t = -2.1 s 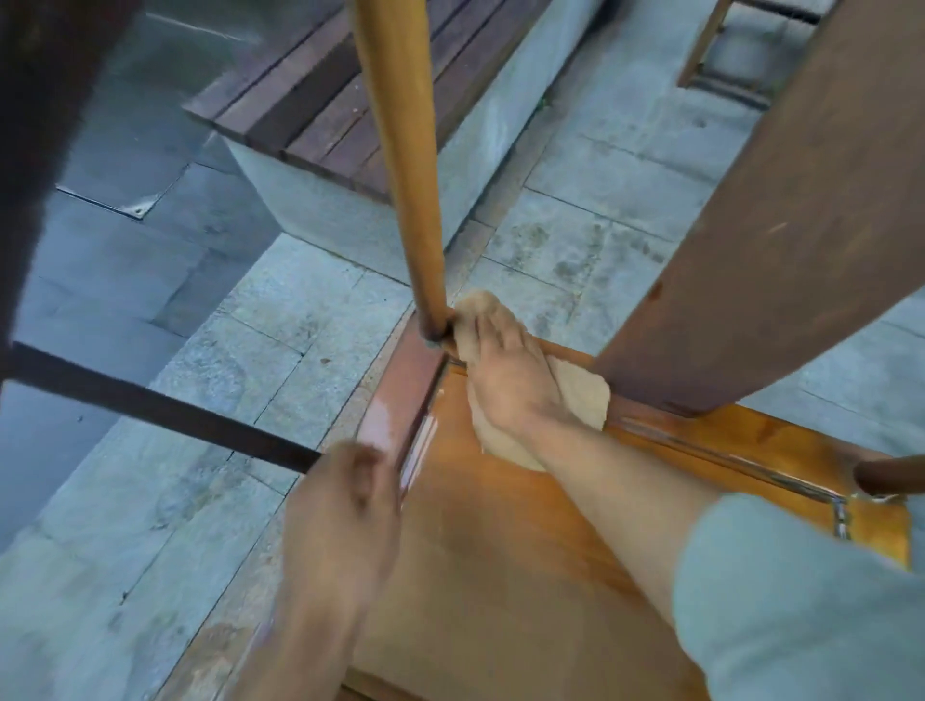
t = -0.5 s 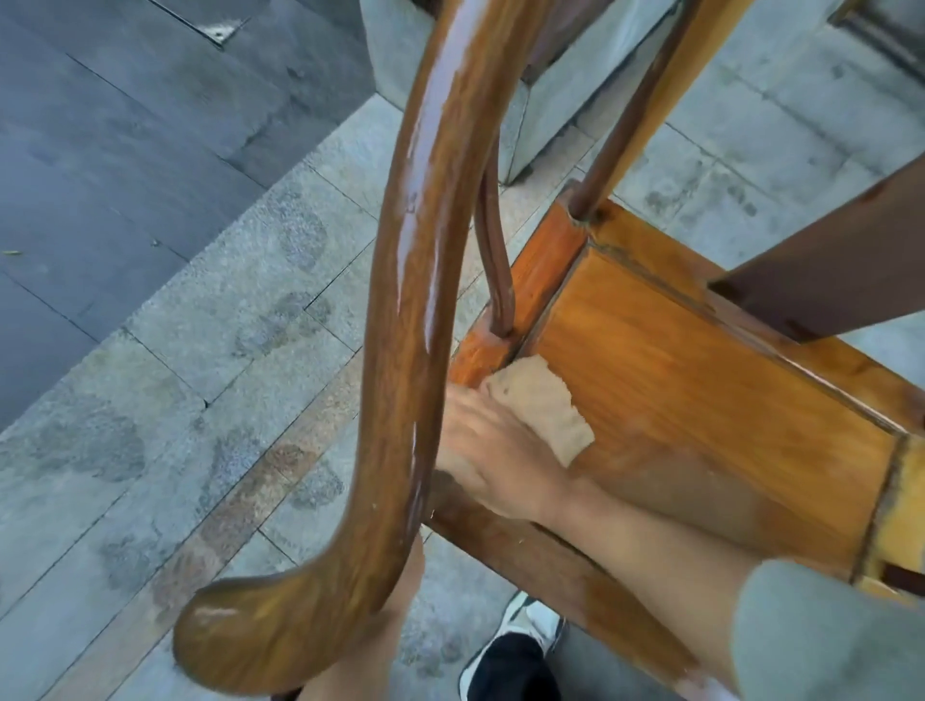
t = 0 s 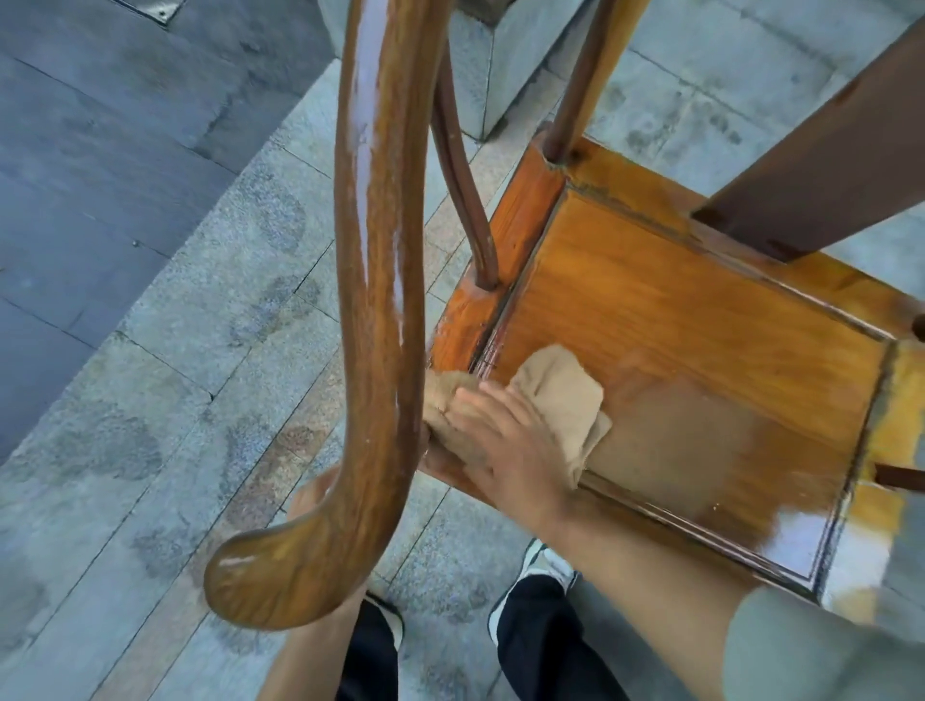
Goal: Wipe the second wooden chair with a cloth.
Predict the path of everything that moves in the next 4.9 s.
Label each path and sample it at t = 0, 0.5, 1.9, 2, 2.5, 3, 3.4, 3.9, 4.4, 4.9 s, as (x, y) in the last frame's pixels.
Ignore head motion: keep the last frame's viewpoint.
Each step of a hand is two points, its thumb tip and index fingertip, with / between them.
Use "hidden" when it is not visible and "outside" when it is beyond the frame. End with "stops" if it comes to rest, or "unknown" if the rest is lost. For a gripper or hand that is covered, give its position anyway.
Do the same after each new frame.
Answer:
beige cloth: hidden hidden (650, 508) (677, 461) (781, 348) (696, 320) (805, 474) (431, 645) (673, 544) (563, 475)

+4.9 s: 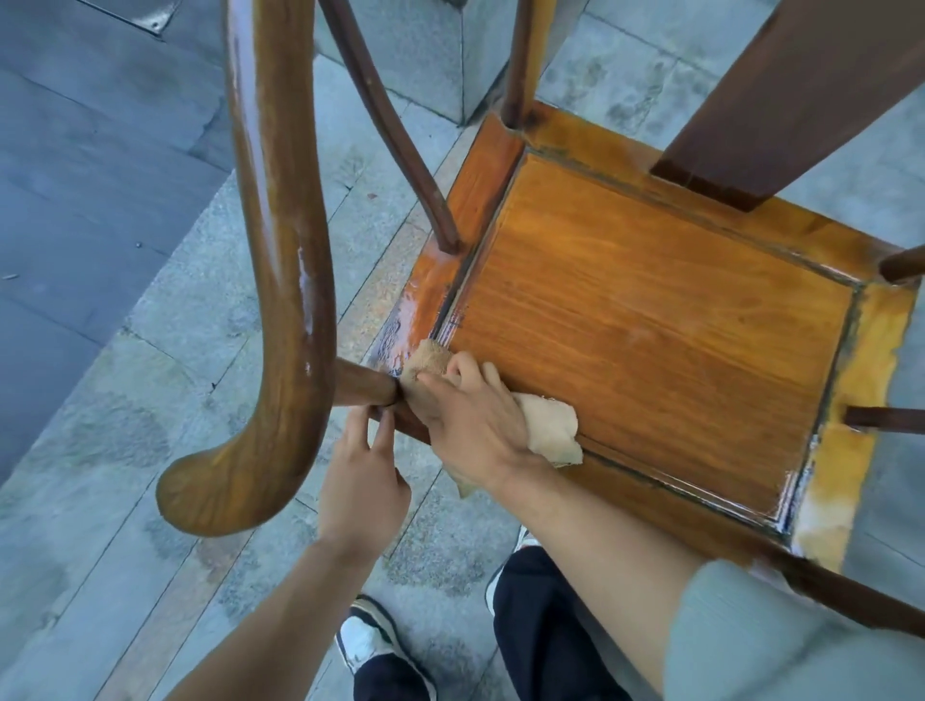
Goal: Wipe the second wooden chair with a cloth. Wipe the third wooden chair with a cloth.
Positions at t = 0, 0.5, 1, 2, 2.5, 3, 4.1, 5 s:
beige cloth: (523, 425) (522, 409) (557, 248) (801, 370) (691, 551) (642, 494) outside hidden
left hand: (382, 475)/(388, 411) (397, 473)/(391, 414) (475, 402)/(465, 358) (681, 348)/(694, 305) (618, 409)/(654, 382) (557, 359)/(599, 337) (767, 659)/(783, 648) unknown
right hand: (436, 413)/(422, 386) (432, 413)/(413, 377) (519, 239)/(497, 231) (839, 325)/(860, 308) (693, 544)/(722, 551) (586, 465)/(633, 428) outside unknown

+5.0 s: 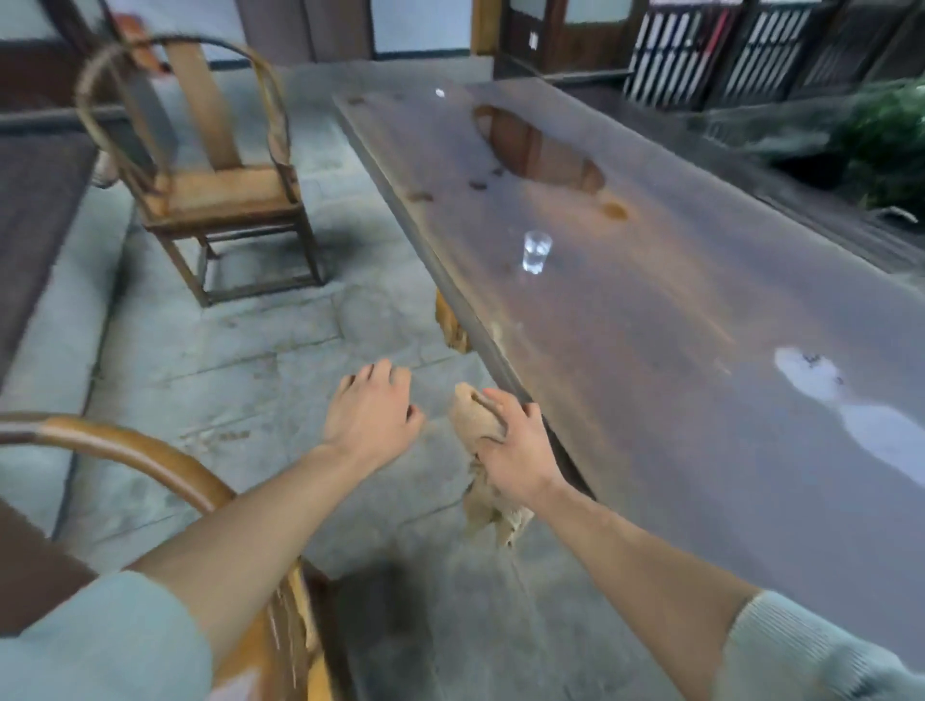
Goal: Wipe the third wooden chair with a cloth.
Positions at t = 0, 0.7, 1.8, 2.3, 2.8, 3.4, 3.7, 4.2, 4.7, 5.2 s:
beige cloth: (486, 465) (328, 201) (269, 140) (255, 63) (198, 37) (143, 49) (135, 53) (110, 85) (107, 112) (128, 162)
left hand: (413, 407)/(402, 384) (271, 196)/(247, 201) (256, 148)/(257, 158) (297, 99)/(285, 101) (275, 65)/(267, 73) (211, 39)/(216, 51) (187, 39)/(186, 56) (121, 56)/(129, 72) (92, 84)/(110, 103) (93, 131)/(117, 143)
right hand: (482, 444)/(479, 395) (321, 185)/(314, 163) (275, 143)/(270, 140) (253, 60)/(247, 59) (191, 31)/(187, 36) (136, 42)/(133, 51) (126, 46)/(122, 53) (108, 81)/(105, 88) (115, 106)/(113, 122) (132, 155)/(132, 170)

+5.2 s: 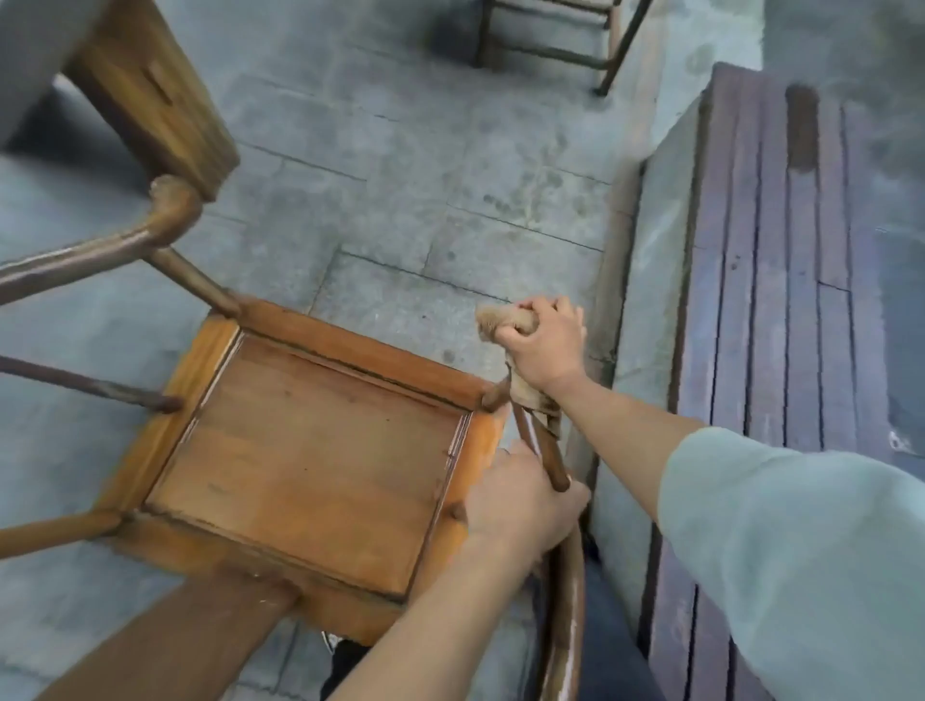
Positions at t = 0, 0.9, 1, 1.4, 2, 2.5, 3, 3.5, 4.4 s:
beige cloth: (517, 350) (466, 308) (416, 318) (271, 333) (221, 349) (169, 453) (166, 508) (224, 480) (335, 551)
left hand: (580, 482)/(525, 465) (466, 362)/(473, 401) (419, 366)/(428, 384) (340, 395)/(342, 392) (242, 484)/(220, 513) (229, 520)/(229, 528) (338, 596)/(346, 619) (345, 600)/(333, 631) (408, 562)/(414, 578)
right hand: (504, 328)/(514, 317) (437, 304)/(428, 294) (392, 314)/(379, 311) (278, 353)/(252, 333) (218, 367)/(183, 350) (133, 485)/(92, 474) (156, 552)/(129, 564) (234, 503)/(213, 535) (378, 576)/(366, 625)

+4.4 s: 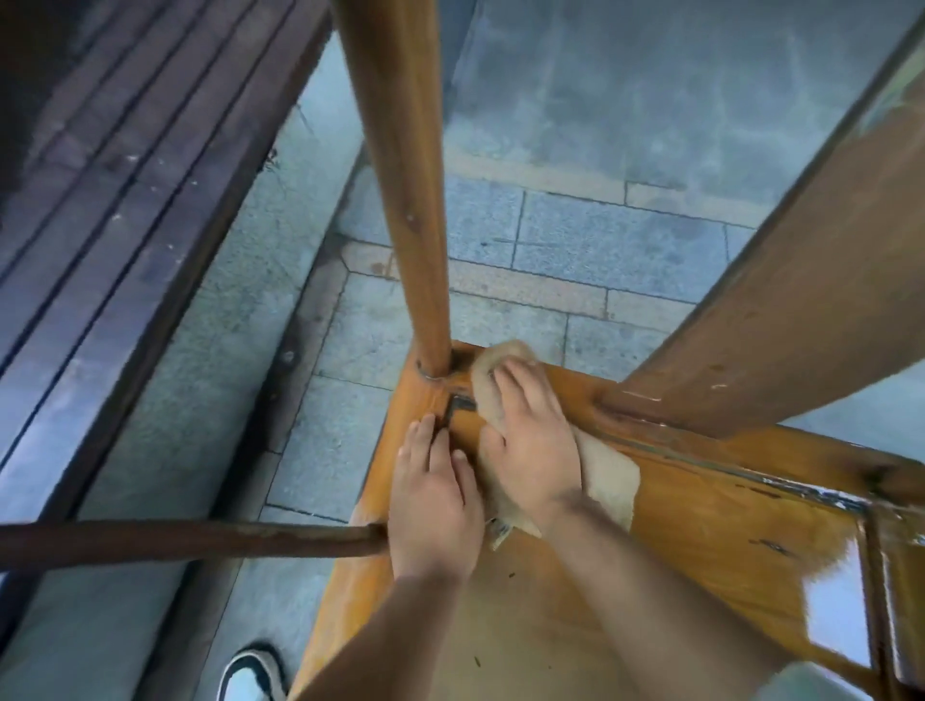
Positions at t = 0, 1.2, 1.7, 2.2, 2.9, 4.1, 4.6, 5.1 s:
beige cloth: (567, 455) hidden hidden hidden (494, 620) (668, 586) outside outside

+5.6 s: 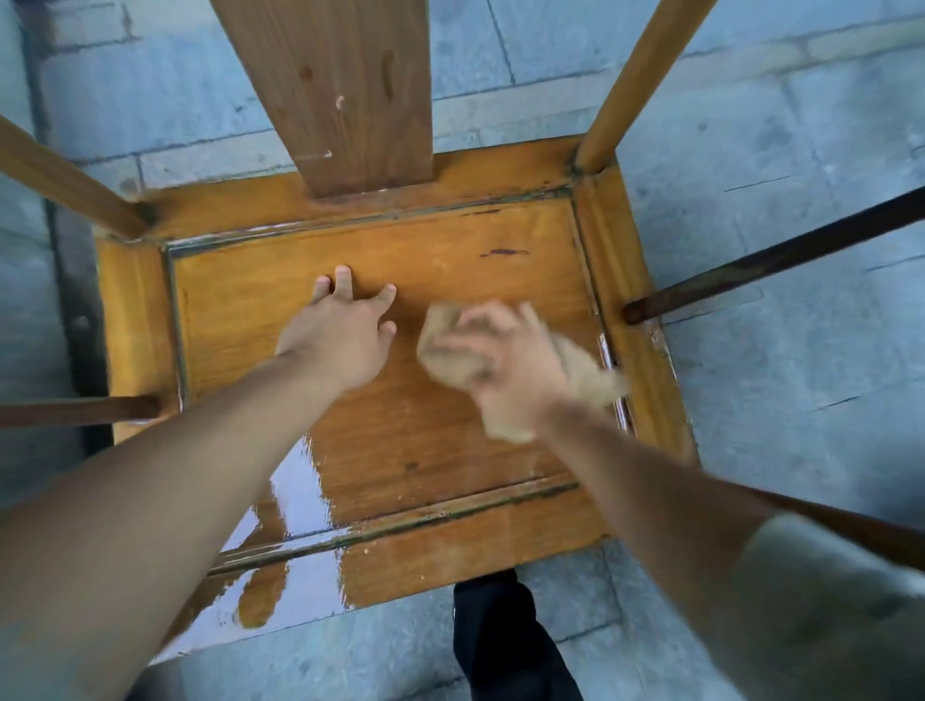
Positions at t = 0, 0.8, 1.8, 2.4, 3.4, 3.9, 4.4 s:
beige cloth: (506, 373) (548, 340) (468, 517) (445, 513) (520, 509) (240, 593) (322, 513)
left hand: (390, 317)/(388, 279) (407, 294)/(360, 248) (411, 308)/(364, 256) (412, 313)/(359, 257) (349, 470)/(443, 392) (268, 429)/(357, 386) (304, 444)/(354, 381)
right hand: (471, 378)/(429, 342) (534, 293)/(563, 253) (438, 527)/(435, 479) (436, 535)/(439, 496) (516, 513)/(533, 483) (187, 582)/(177, 567) (237, 613)/(185, 614)

